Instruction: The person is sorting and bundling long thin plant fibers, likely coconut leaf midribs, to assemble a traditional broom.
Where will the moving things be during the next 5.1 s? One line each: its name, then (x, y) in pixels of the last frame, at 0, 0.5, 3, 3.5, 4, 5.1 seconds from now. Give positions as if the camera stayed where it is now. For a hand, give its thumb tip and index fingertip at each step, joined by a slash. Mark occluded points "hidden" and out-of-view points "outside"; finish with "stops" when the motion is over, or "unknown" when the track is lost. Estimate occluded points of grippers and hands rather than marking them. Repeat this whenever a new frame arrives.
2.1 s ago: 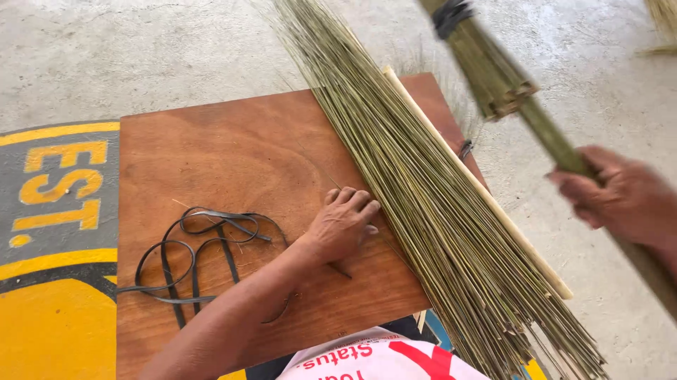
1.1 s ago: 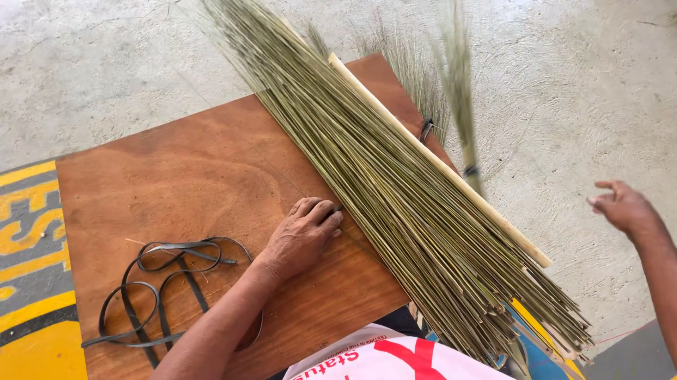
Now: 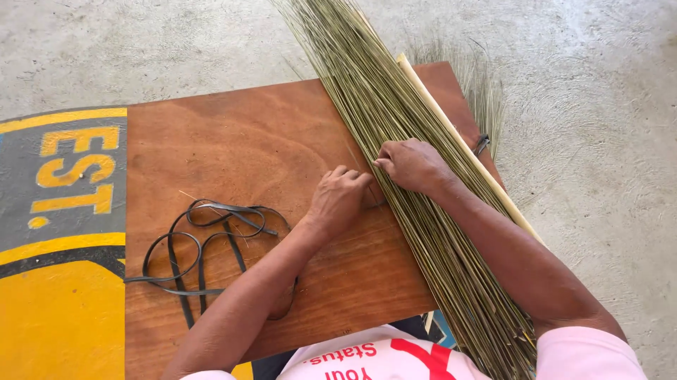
handful of thin green stalks: hidden (348, 164) (332, 55) (318, 77) (290, 94) (287, 101)
left hand: (358, 188)/(367, 181) (356, 165)/(341, 144) (343, 67)/(348, 67) (332, 100)/(340, 94) (310, 114)/(320, 110) (300, 117)/(310, 121)

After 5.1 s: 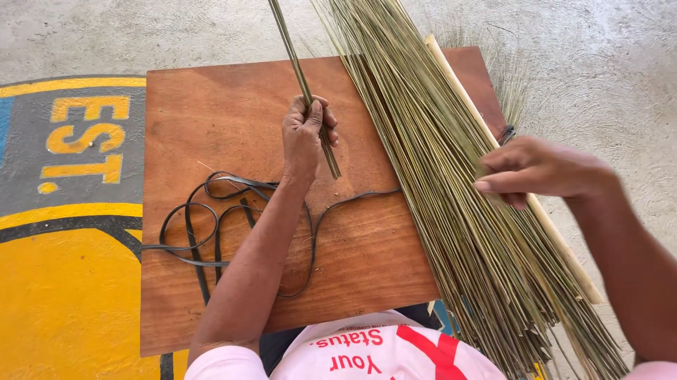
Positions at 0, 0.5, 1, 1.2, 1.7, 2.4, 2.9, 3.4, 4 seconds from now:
handful of thin green stalks: (303, 84) (346, 54) (336, 62) (336, 62) (346, 58) (345, 61) (350, 58) (306, 65) (297, 70)
left hand: (315, 102)/(325, 106) (352, 73)/(365, 72) (339, 92)/(348, 90) (338, 90)/(353, 83) (338, 91)/(354, 86) (352, 116)/(363, 109) (348, 95)/(359, 87) (321, 87)/(326, 85) (315, 88)/(318, 90)

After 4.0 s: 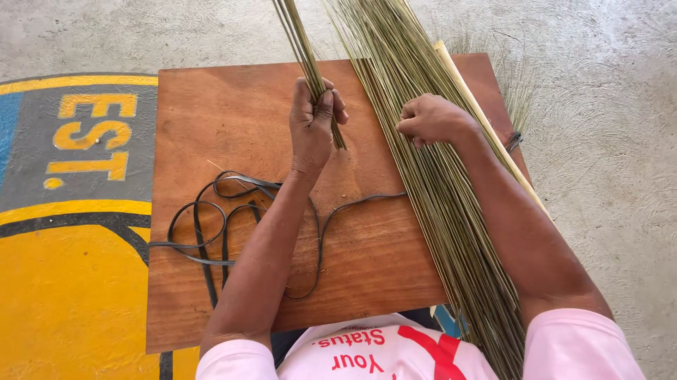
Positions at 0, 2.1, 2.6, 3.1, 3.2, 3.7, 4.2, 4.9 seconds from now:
handful of thin green stalks: (311, 72) (340, 74) (356, 69) (370, 68) (370, 64) (357, 66) (312, 67) (311, 69)
left hand: (328, 90)/(331, 92) (344, 98)/(349, 100) (358, 109)/(359, 100) (358, 118)/(372, 105) (355, 108)/(371, 95) (365, 88)/(373, 76) (324, 76)/(324, 62) (321, 79)/(322, 66)
right hand: (402, 128)/(408, 133) outside (383, 17)/(375, 17) (369, 45)/(367, 41) (370, 33)/(365, 34) (346, 51)/(343, 54) (367, 133)/(382, 129) (391, 137)/(415, 121)

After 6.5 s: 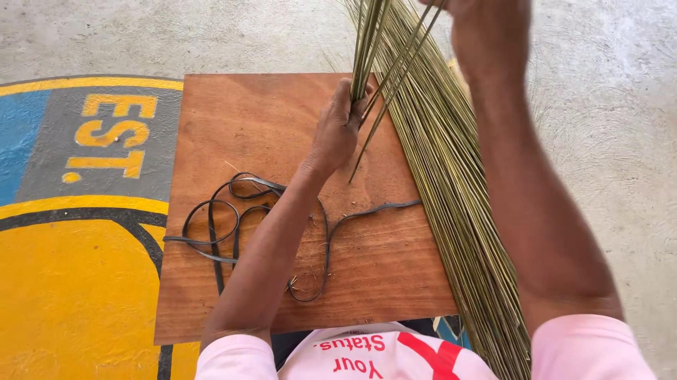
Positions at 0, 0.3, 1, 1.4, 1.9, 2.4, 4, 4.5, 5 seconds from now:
handful of thin green stalks: (360, 74) (384, 73) (382, 70) (378, 73) (340, 80) (336, 79) (362, 81) (387, 89) (384, 92)
left hand: (363, 98)/(367, 91) (379, 101)/(380, 102) (400, 89)/(392, 59) (396, 73)/(399, 64) (359, 83)/(363, 62) (351, 78)/(355, 57) (374, 94)/(378, 88) (396, 111)/(405, 103) (394, 148)/(402, 137)
right hand: outside outside outside/(387, 17) (392, 5)/(371, 21) (412, 112)/(421, 113) (408, 138)/(421, 141) outside outside/(442, 11) (377, 79)/(365, 54)

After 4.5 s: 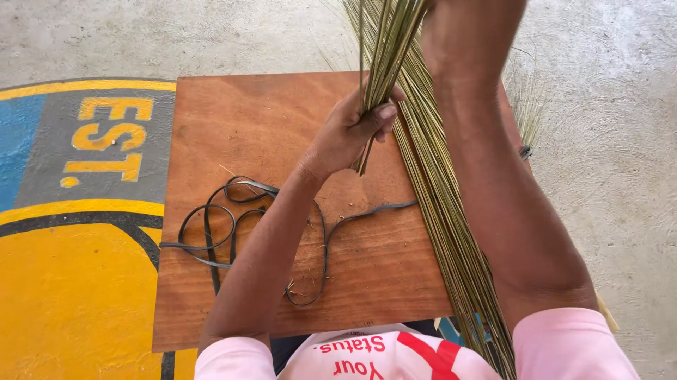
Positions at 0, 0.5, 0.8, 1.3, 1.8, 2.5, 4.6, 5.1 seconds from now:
handful of thin green stalks: (381, 79) (378, 83) (381, 81) (372, 77) (349, 74) (334, 75) (346, 81) (370, 74)
left hand: (391, 102)/(400, 94) (389, 140)/(398, 129) (384, 121)/(390, 107) (378, 120)/(379, 110) (371, 101)/(379, 91) (366, 74)/(368, 51) (372, 91)/(384, 81) (390, 97)/(395, 84)
right hand: outside (369, 68)/(357, 43) (367, 53)/(361, 36) (352, 72)/(342, 64) (405, 24)/outside (433, 127)/(446, 121) outside (391, 19)/(386, 30)

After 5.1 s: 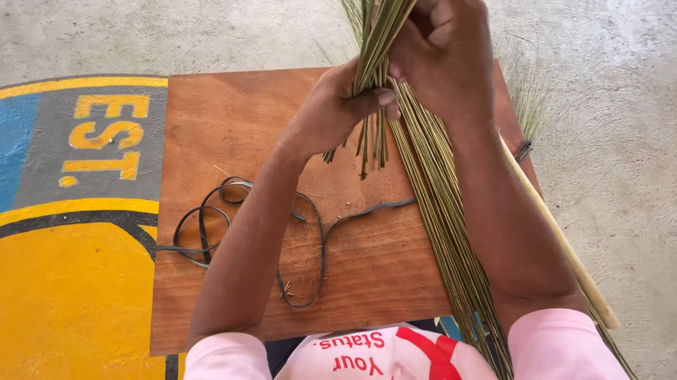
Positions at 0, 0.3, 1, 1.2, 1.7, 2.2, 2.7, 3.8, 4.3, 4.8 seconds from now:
handful of thin green stalks: (370, 72) (361, 80) (357, 71) (366, 65) (366, 70) (347, 83) (340, 84) (332, 93) (341, 92) (339, 92)
small bunch of a few green stalks: hidden hidden hidden hidden hidden (385, 83) (385, 79) (379, 77) (385, 76) (399, 78)
left hand: (390, 95)/(396, 82) (372, 112)/(377, 100) (371, 140)/(366, 117) (367, 141)/(367, 128) (369, 133)/(363, 113) (363, 124)/(362, 125) (361, 125)/(357, 123) (356, 122)/(358, 130) (362, 124)/(363, 131) (361, 129)/(359, 135)
right hand: (391, 15)/(386, 27) (368, 94)/(372, 63) (338, 111)/(333, 105) (352, 100)/(340, 92) (361, 91)/(346, 84) (368, 89)/(361, 105) (372, 88)/(369, 101) (368, 85)/(362, 88) (368, 91)/(369, 96) (387, 75)/(381, 88)

